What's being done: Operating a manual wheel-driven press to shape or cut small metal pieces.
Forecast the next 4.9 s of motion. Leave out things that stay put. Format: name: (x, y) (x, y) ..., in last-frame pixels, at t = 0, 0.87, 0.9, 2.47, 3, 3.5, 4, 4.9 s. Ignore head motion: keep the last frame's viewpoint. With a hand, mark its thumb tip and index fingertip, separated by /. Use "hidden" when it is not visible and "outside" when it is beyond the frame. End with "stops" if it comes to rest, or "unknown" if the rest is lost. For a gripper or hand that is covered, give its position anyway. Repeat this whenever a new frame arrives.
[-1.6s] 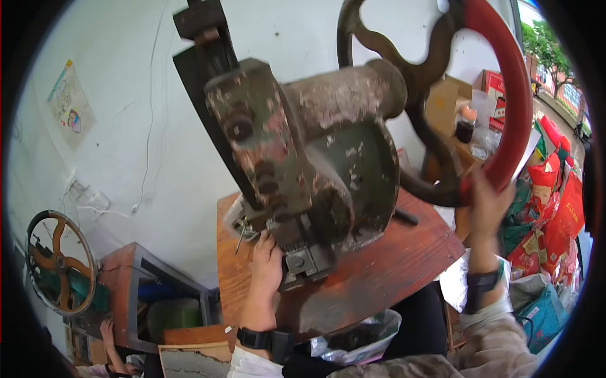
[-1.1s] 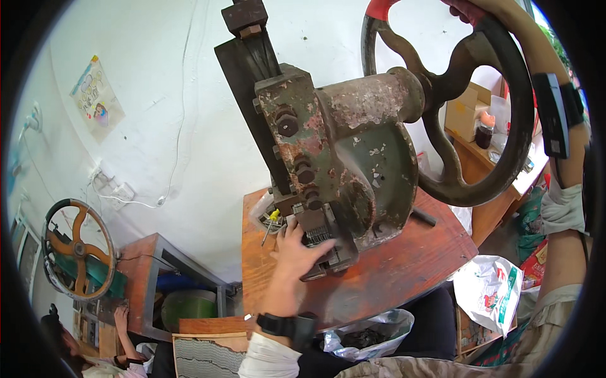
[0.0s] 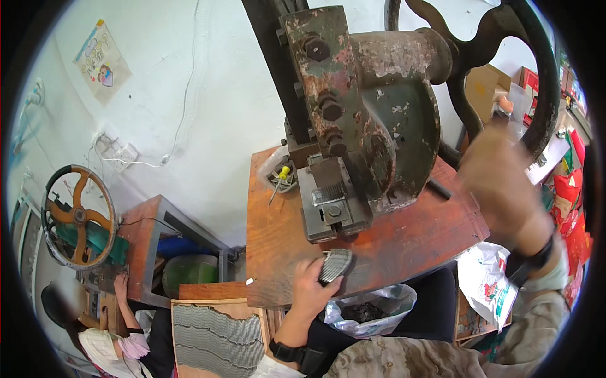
bunch of small grey metal strips: (334, 266) (348, 267) (348, 267) (355, 260) (319, 291) (348, 319) (366, 320) (367, 314)
left hand: (338, 279)/(323, 258) (343, 283)/(313, 253) (345, 283)/(315, 252) (367, 269)/(348, 248) (291, 271)/(327, 278) (343, 301)/(357, 313) (352, 298)/(376, 316) (360, 296)/(375, 307)
right hand: (474, 177)/(468, 162) (360, 276)/(351, 242) (358, 277)/(349, 243) (383, 262)/(382, 241) (383, 262)/(381, 243) stops

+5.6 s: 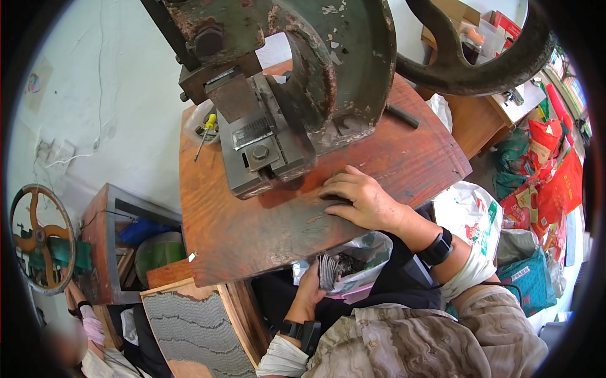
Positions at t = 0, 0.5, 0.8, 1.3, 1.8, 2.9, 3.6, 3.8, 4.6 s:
clear plastic bag of metal pieces: (352, 265) (335, 268) (342, 267) (346, 260) (343, 265) (331, 273) (329, 275) (331, 273) (335, 268)
left hand: (317, 254)/(334, 258) (326, 276)/(319, 273) (327, 282)/(316, 270) (321, 285)/(318, 270) (348, 296)/(346, 298) (227, 373)/(215, 369) (237, 377)/(221, 368) stops
right hand: (333, 210)/(324, 192) (359, 266)/(352, 256) (379, 246)/(385, 234) (389, 222)/(391, 218) (390, 227)/(389, 221) (367, 261)/(357, 253) (361, 266)/(348, 256) (362, 266)/(350, 256) (364, 268)/(353, 259)

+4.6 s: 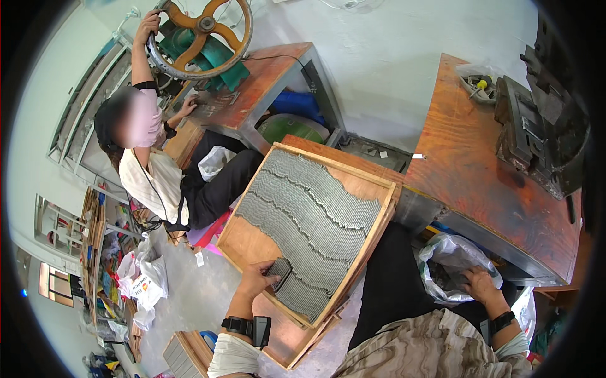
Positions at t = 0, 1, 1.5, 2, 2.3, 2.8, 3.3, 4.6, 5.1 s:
bunch of small grey metal strips: (278, 273) (283, 234) (511, 123) (512, 128) (520, 131) (522, 130) (524, 138) (512, 132) (516, 128)
clear plastic bag of metal pieces: (455, 268) (452, 275) (472, 275) stops
left hand: (280, 279)/(276, 261) (282, 236)/(278, 222) (520, 125)/(503, 113) (507, 116)/(508, 106) (503, 122)/(507, 108) (507, 121)/(508, 105) (510, 126)/(513, 113) (506, 124)/(509, 114) (527, 130)/(513, 113)
right hand: (462, 289)/(463, 275) (456, 291)/(455, 275) (491, 290)/(495, 270) (515, 270)/(519, 251) (530, 147)/(543, 141) (523, 137)/(540, 127) unknown

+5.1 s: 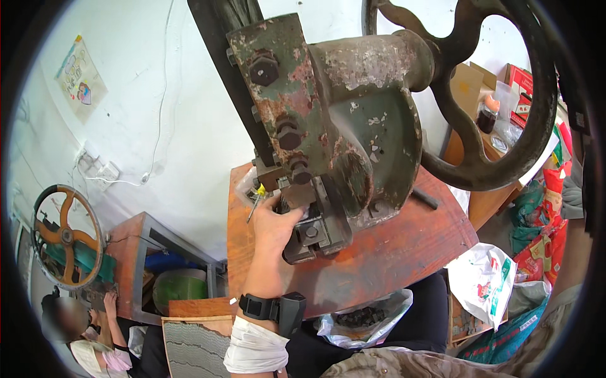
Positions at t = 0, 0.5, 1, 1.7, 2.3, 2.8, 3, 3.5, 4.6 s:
bunch of small grey metal strips: (301, 212) (262, 271) (327, 286) (328, 282) (301, 305) (300, 323) (306, 328) (345, 334) hidden
left hand: (310, 207)/(295, 197) (274, 278)/(255, 271) (329, 296)/(309, 277) (341, 287)/(316, 272) (291, 297)/(305, 291) (269, 310)/(308, 313) (275, 316)/(314, 313) (329, 321)/(345, 324) outside

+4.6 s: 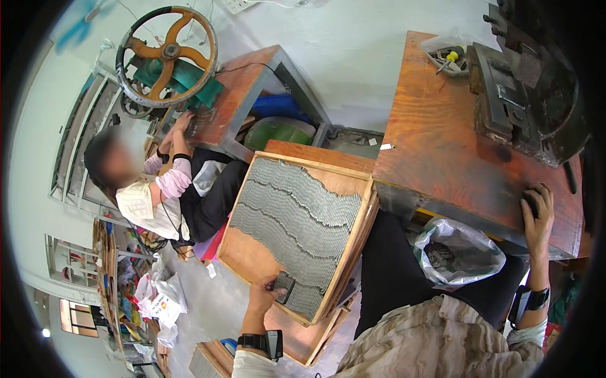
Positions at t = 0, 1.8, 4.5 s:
bunch of small grey metal strips: (282, 287) (490, 100) (498, 107)
left hand: (285, 292)/(278, 278) (479, 88)/(482, 76) (479, 100)/(480, 80)
right hand: (527, 203)/(530, 195) (524, 171)/(532, 155) unknown

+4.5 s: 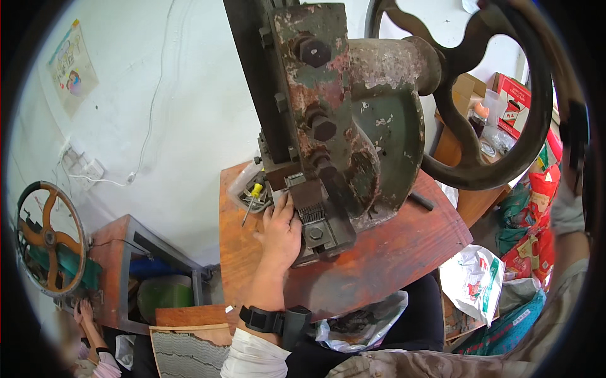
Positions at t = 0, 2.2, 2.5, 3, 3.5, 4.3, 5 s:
bunch of small grey metal strips: (311, 214) (266, 235) (328, 287) (326, 286) (328, 285) (334, 282) (303, 332)
left hand: (289, 222)/(286, 200) (271, 245)/(257, 238) (323, 298)/(305, 276) (329, 300)/(297, 269) (336, 299)/(307, 270) (347, 286)/(318, 272) (272, 318)/(309, 323)
right hand: outside (545, 137)/(535, 105) (401, 284)/(399, 269) (349, 289)/(337, 263) (363, 286)/(354, 254) (364, 284)/(361, 264) (365, 280)/(361, 264)

